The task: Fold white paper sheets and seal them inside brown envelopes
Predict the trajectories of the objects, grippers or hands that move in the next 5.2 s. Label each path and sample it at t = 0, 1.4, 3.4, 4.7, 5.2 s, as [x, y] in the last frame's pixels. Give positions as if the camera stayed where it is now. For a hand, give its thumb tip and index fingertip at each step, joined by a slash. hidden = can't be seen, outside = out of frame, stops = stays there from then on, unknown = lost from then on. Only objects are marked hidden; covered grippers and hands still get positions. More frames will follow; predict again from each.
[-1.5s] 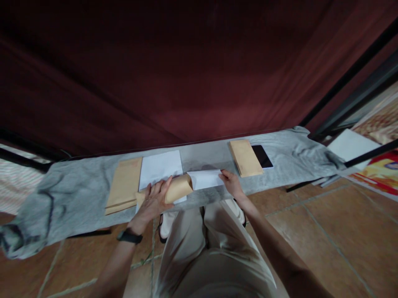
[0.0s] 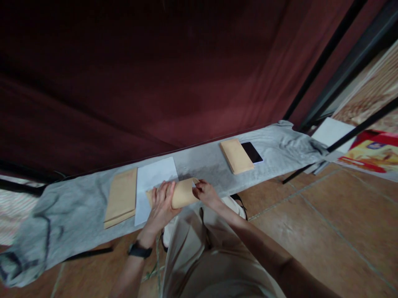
brown envelope: [175, 195] [184, 178] [197, 172] stops
folded white paper: [195, 190] [209, 176] hidden hidden hidden
left hand: [180, 204]/[174, 183] [186, 195]/[163, 182] [196, 187]/[191, 175] [208, 177]/[208, 168] [214, 190]/[212, 176]
right hand: [194, 190]/[193, 195] [206, 182]/[208, 184] [211, 180]/[206, 175] [213, 183]/[207, 179] [216, 182]/[211, 181]

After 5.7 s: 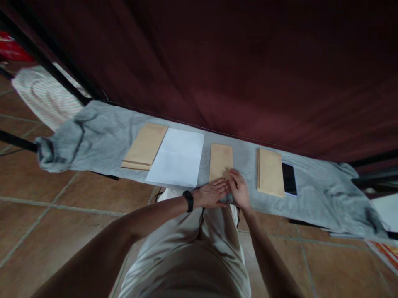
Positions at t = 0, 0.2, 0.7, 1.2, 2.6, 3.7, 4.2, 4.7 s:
brown envelope: [221, 167] [221, 167] [221, 167] [221, 167] [221, 167] [223, 166] [236, 159] [229, 170]
left hand: [226, 208]/[232, 191] [226, 208]/[230, 192] [224, 207]/[233, 190] [224, 206]/[232, 190] [210, 193]/[218, 185] [212, 181]/[213, 167] [224, 174]/[219, 164] unknown
right hand: [231, 180]/[226, 174] [221, 176]/[215, 169] [216, 155]/[214, 147] [217, 166]/[214, 158] [218, 193]/[217, 183] [224, 192]/[223, 181] [233, 177]/[228, 183] [231, 183]/[231, 187]

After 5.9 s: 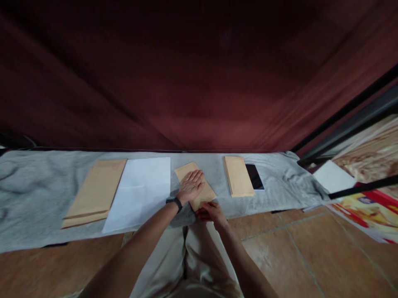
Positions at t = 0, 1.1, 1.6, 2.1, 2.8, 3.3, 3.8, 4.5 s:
brown envelope: [195, 185] [195, 186] [195, 186] [195, 186] [193, 187] [192, 178] [194, 198] [193, 196]
left hand: [202, 184]/[204, 175] [202, 190]/[205, 182] [199, 173]/[198, 164] [201, 183]/[203, 174] [202, 212]/[199, 197] [199, 217]/[201, 201] [204, 216]/[201, 200] [208, 206]/[208, 194]
right hand: [200, 201]/[200, 208] [207, 209]/[205, 195] [204, 214]/[199, 202] [202, 221]/[196, 209] [212, 198]/[210, 190] [217, 187]/[215, 186] [217, 206]/[211, 198] [210, 198]/[210, 187]

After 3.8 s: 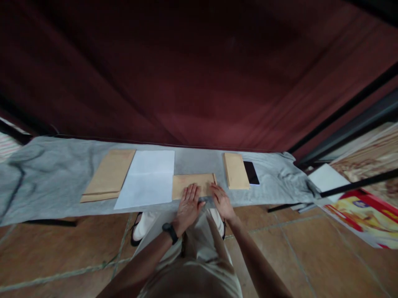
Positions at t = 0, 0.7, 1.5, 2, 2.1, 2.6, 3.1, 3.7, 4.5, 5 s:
brown envelope: [194, 185] [194, 185] [194, 185] [192, 185] [193, 183] [230, 161] [238, 170] stops
white paper sheet: [149, 177] [149, 177] [149, 177] [149, 177] [149, 177] [149, 177] [149, 177] [149, 177] [156, 176] [190, 177]
left hand: [202, 202]/[200, 188] [206, 194]/[206, 184] [194, 192]/[189, 181] [181, 188]/[177, 179] [181, 185]/[177, 176] [196, 176]/[193, 173] [192, 186]/[190, 184] [175, 200]/[161, 189] [169, 197]/[172, 191] [188, 205]/[194, 195]
right hand: [214, 194]/[209, 187] [208, 187]/[209, 178] [207, 194]/[210, 182] [207, 197]/[211, 184] [208, 197]/[211, 184] [241, 179]/[237, 180] [248, 180]/[248, 182] [220, 191]/[219, 186] [177, 183]/[175, 188] unknown

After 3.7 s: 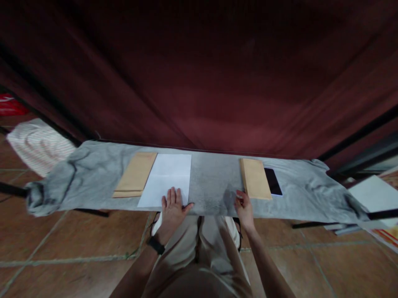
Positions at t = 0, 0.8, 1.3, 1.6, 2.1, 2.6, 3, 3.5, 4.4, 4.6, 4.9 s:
white paper sheet: [167, 178] [174, 179] [206, 182] [214, 184] [213, 183] [213, 183] [213, 183] [213, 183] [215, 188] [215, 185] [216, 183]
left hand: [191, 204]/[178, 191] [186, 200]/[188, 194] [204, 210]/[210, 201] [199, 206]/[207, 199] [197, 207]/[207, 199] [195, 207]/[204, 196] [217, 191]/[216, 179] [210, 194]/[206, 182] [198, 206]/[203, 202] [194, 199]/[199, 196] [197, 191]/[198, 193]
right hand: [237, 199]/[236, 193] [193, 187]/[191, 192] unknown

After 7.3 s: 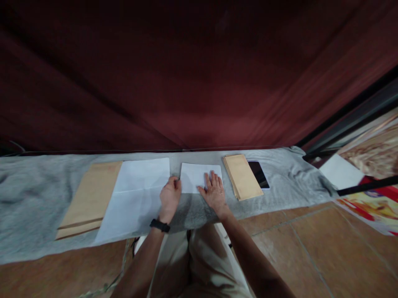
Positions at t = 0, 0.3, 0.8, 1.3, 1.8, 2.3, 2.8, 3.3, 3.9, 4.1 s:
stack of white paper sheets: [137, 197] [128, 200] [126, 202] [160, 196] stops
stack of brown envelopes: [91, 198] [91, 198] [91, 198] [91, 198] [89, 198] [103, 198] [117, 198] [133, 199] stops
left hand: [178, 182]/[176, 179] [162, 194]/[152, 186] [160, 189]/[148, 185] [128, 210]/[124, 201] [102, 207]/[84, 204] unknown

